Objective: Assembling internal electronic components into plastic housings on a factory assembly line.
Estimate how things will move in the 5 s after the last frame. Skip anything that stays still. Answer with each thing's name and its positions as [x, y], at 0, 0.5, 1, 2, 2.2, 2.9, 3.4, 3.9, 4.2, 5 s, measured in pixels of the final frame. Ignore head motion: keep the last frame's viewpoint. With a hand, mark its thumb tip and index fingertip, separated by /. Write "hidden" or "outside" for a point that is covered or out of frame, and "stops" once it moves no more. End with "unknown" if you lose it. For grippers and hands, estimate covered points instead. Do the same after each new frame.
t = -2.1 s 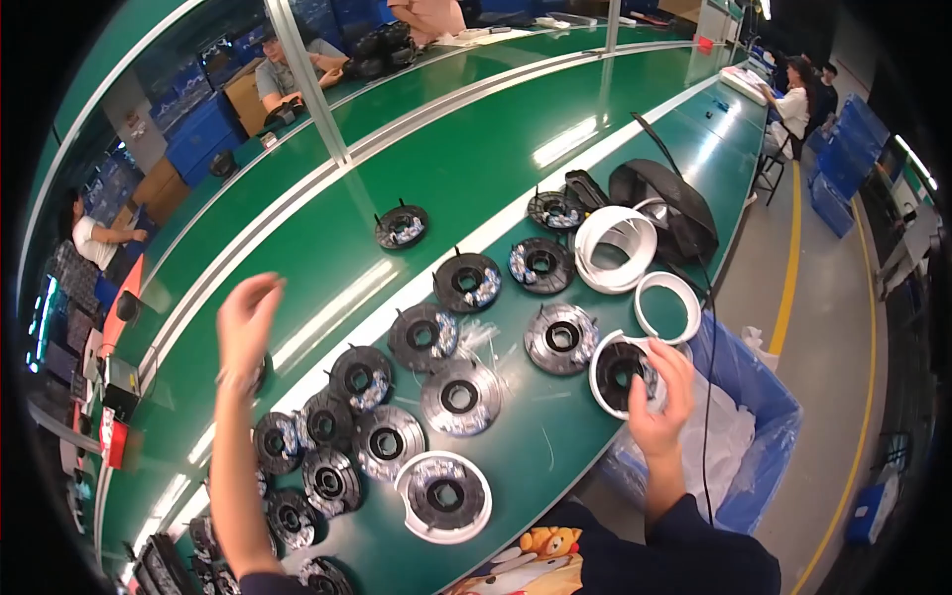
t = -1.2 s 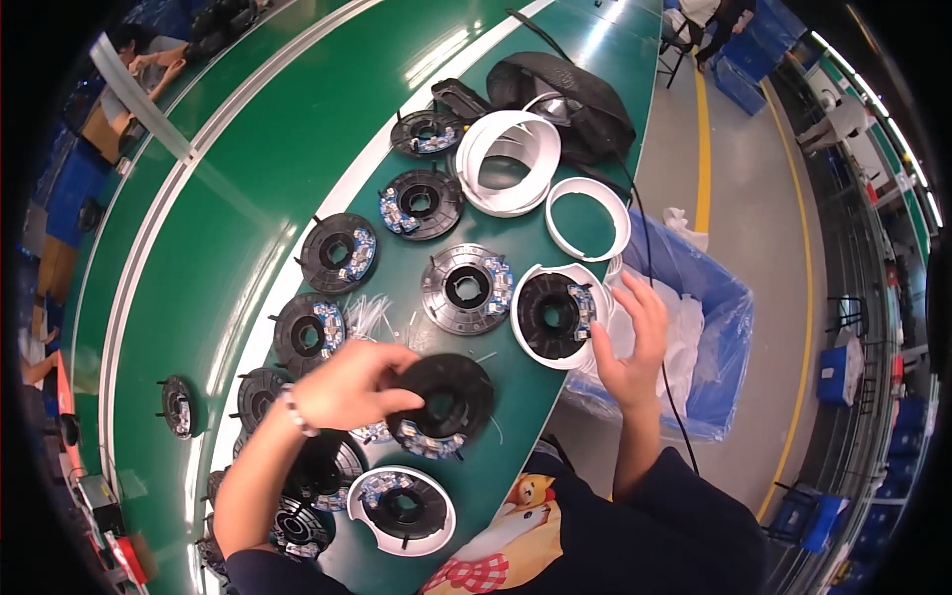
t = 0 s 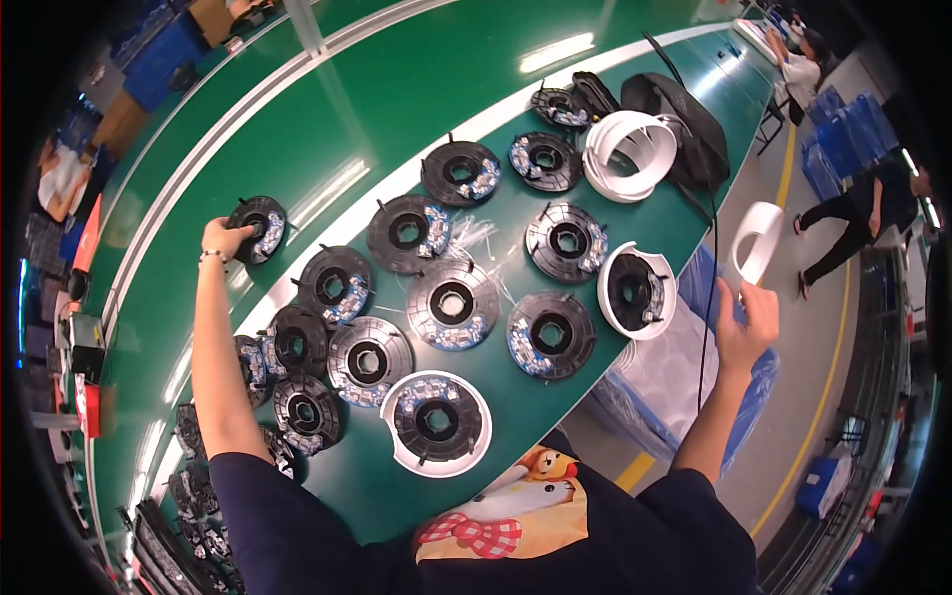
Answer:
black disc with blue circuit board: [257, 229] [210, 444] [344, 525] [346, 518] [354, 515] [345, 513] [340, 530] [323, 577] [326, 583] [364, 571]
white plastic ring housing: [756, 244] [552, 477] [375, 527] [362, 515] [359, 526] [364, 499] [363, 511] [340, 552] [337, 558] [367, 562]
left hand: [247, 228]/[234, 224] [190, 464]/[179, 432] [358, 534]/[323, 523] [389, 570]/[348, 495] [305, 558]/[327, 497] [295, 534]/[311, 466] [341, 559]/[327, 468] [331, 589]/[306, 540] [312, 583]/[303, 550] [334, 567]/[340, 536]
right hand: [725, 286]/[738, 285] [584, 529]/[605, 507] [404, 593]/[401, 571] [409, 577]/[330, 467] [410, 578]/[322, 490] [401, 544]/[312, 492] [404, 546]/[316, 492] [382, 581]/[314, 564] [362, 567]/[346, 575] [407, 586]/[388, 592]

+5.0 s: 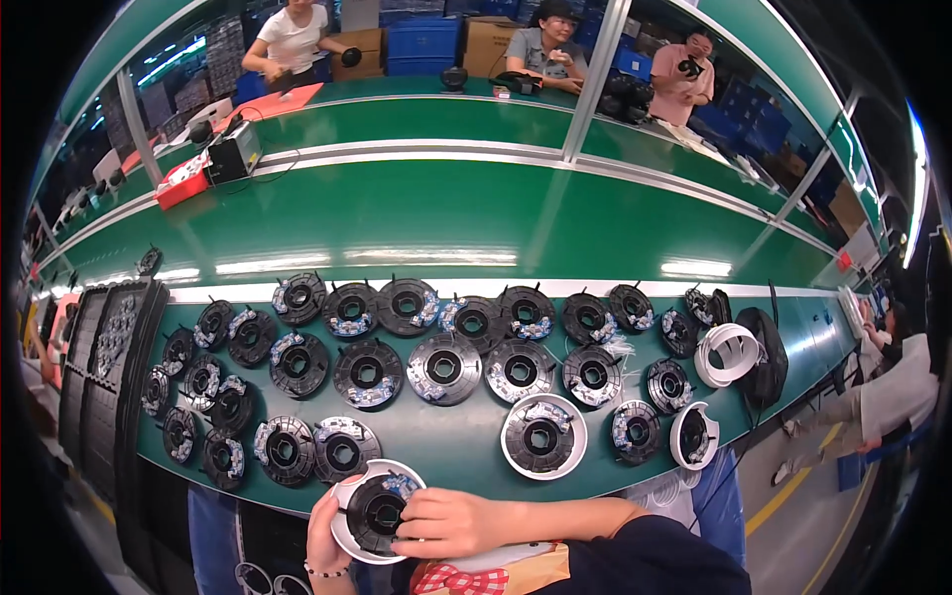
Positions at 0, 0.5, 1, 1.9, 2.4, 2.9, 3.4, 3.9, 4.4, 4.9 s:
black disc with blue circuit board: [382, 513] [426, 518] [438, 511] [310, 559] [337, 568] hidden hidden hidden hidden hidden
white plastic ring housing: [379, 512] [429, 521] [441, 512] [309, 558] [336, 566] hidden hidden hidden hidden hidden
white plastic ring housing: [729, 353] [729, 353] [729, 353] [729, 353] [729, 353] [729, 353] [726, 353] [741, 328] [437, 505] [433, 502]
black disc with blue circuit board: [344, 451] [344, 451] [344, 451] [344, 451] [344, 451] [344, 451] [344, 451] [344, 451] [359, 458] [370, 440]
left hand: [335, 496]/[361, 477] [394, 509]/[396, 474] [412, 505]/[405, 477] [294, 568]/[303, 563] [327, 573]/[331, 578] [234, 527]/[230, 527] [250, 417]/[236, 397] [313, 444]/[303, 418] [355, 443]/[356, 413] [360, 451]/[341, 404]
right hand: [420, 549]/[401, 541] [421, 496]/[419, 458] [440, 476]/[442, 470] [417, 513]/[403, 501] [411, 527]/[398, 517] [548, 459]/[547, 450] [750, 351]/[755, 338] [767, 337]/[775, 318] [484, 490]/[458, 458] [465, 502]/[457, 450]

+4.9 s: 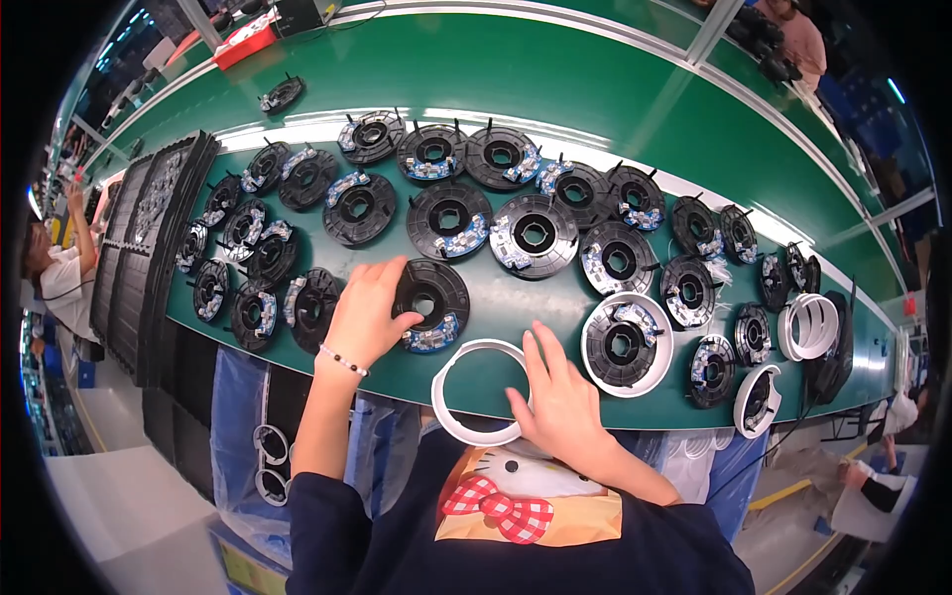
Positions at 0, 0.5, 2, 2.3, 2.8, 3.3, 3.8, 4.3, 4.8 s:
white plastic ring housing: [485, 393] [492, 389] [498, 340] [532, 344] [539, 350] [521, 335] [508, 333] [480, 338] [361, 381]
black disc with blue circuit board: [428, 306] [419, 311] [508, 336] [561, 356] [573, 367] [529, 332] [510, 332] [485, 343] [355, 383]
left hand: [413, 317]/[403, 259] [402, 292]/[391, 278] [514, 299]/[521, 284] [710, 297]/[722, 289] [724, 304]/[757, 304] [448, 342]/[521, 289] [444, 339]/[503, 295] [412, 304]/[475, 294] [297, 408]/[312, 367]
right hand: [521, 401]/[530, 338] [482, 439]/[478, 344] [486, 409]/[566, 280] [476, 390]/[566, 305] [477, 408]/[536, 302] [491, 394]/[587, 278] [480, 386]/[560, 277] [512, 376]/[511, 357] [470, 438]/[463, 400]

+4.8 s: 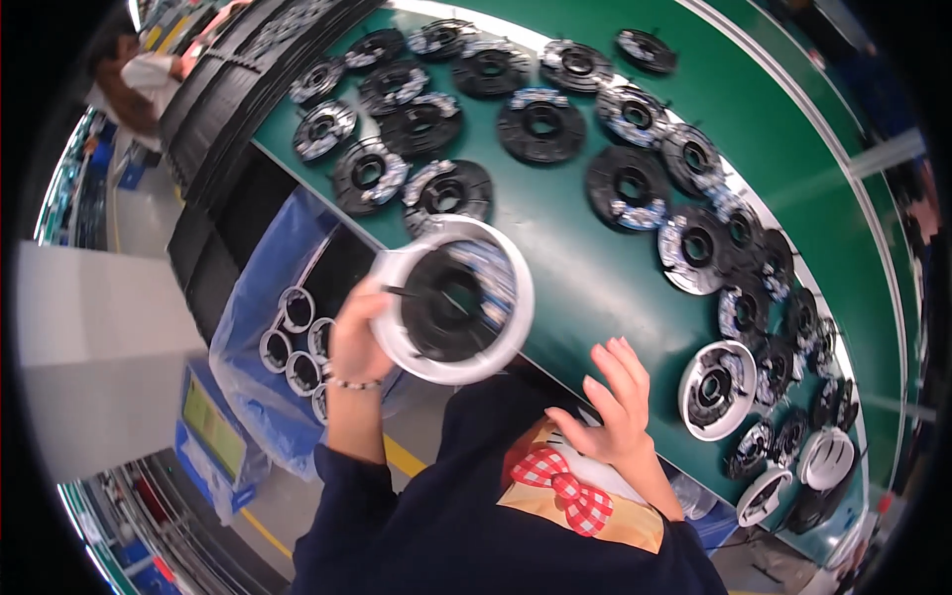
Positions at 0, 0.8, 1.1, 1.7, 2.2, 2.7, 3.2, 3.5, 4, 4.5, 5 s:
white plastic ring housing: [454, 299] [325, 311] hidden hidden hidden hidden hidden hidden [340, 300] stops
black disc with blue circuit board: [457, 300] [324, 312] hidden hidden hidden hidden hidden hidden [340, 302] stops
white plastic ring housing: [827, 458] [827, 458] [827, 458] [827, 458] [829, 447] [835, 521] [697, 435] [614, 338] [625, 368] [568, 309] [729, 337]
black disc with blue circuit board: [646, 51] [646, 51] [646, 51] [646, 51] [646, 51] [693, 112] [737, 91] [644, 126] [558, 241] [462, 241] [695, 295]
left hand: [378, 301]/[414, 263] [330, 323]/[335, 319] [383, 267]/[385, 250] unknown
right hand: [550, 409]/[585, 374] [529, 400]/[547, 368] [718, 421]/[746, 410] [812, 482]/[827, 490] [840, 457]/[843, 454] [816, 531]/[834, 536] [715, 461]/[738, 417] [631, 381]/[664, 339] [625, 396]/[685, 363] [528, 354]/[607, 265] [689, 434]/[819, 393]

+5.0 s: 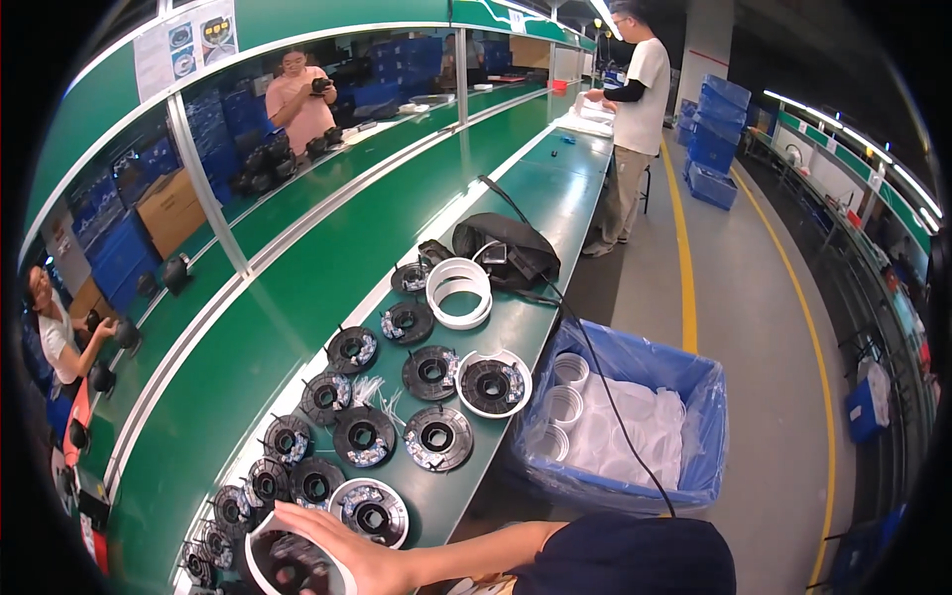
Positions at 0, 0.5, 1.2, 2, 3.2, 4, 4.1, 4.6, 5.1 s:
white plastic ring housing: [297, 556] [288, 552] [291, 559] [302, 551] [305, 568] [308, 581] [308, 585] [298, 582] [304, 575]
black disc with blue circuit board: [290, 564] [287, 568] [300, 579] [306, 570] [334, 562] [336, 575] [336, 577] [331, 574] [334, 570]
left hand: [309, 594]/[300, 584] outside/[263, 563] outside/[271, 570] [287, 565]/[294, 520] outside/[296, 536] outside/[284, 562] outside/[285, 566] [270, 592]/[285, 560] [282, 591]/[293, 559]
right hand: outside/[280, 521] outside/[258, 542] outside/[258, 537] outside/[269, 545] outside/[272, 532] [353, 587]/[340, 591] [354, 591]/outside [335, 587]/[314, 588] [334, 582]/[306, 576]

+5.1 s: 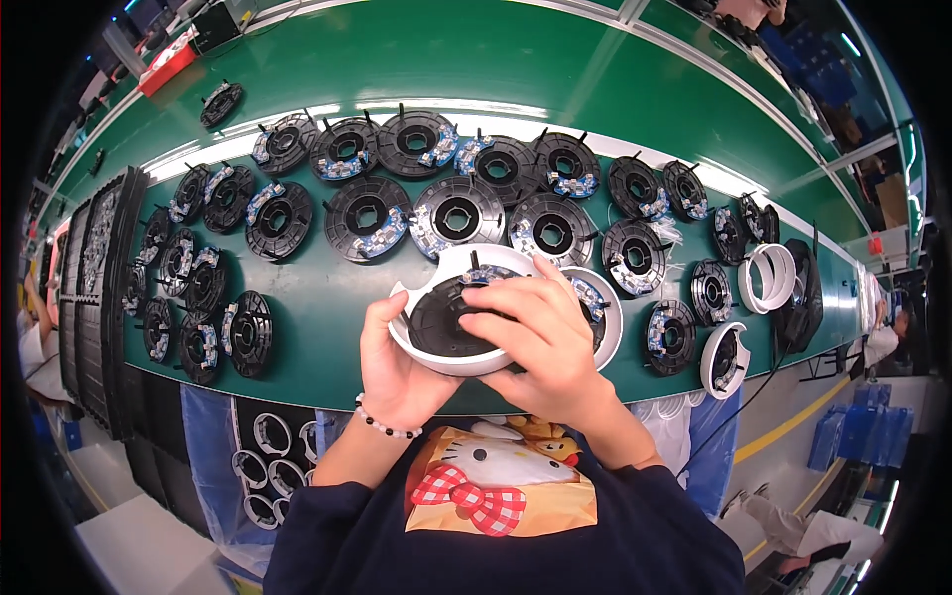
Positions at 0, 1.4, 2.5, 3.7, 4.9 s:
white plastic ring housing: [466, 311] [502, 326] [488, 362] [459, 402] [237, 429]
black disc with blue circuit board: [463, 317] [503, 330] [483, 357] [463, 369] [238, 431]
left hand: [393, 286]/[458, 272] [429, 368]/[420, 241] [452, 386]/[460, 328] [468, 463]/[446, 381] [245, 446]/[246, 442]
right hand: [483, 350]/[480, 322] [521, 381]/[522, 379] [544, 349]/[527, 304] [445, 395]/[487, 350] [371, 405]/[339, 361]

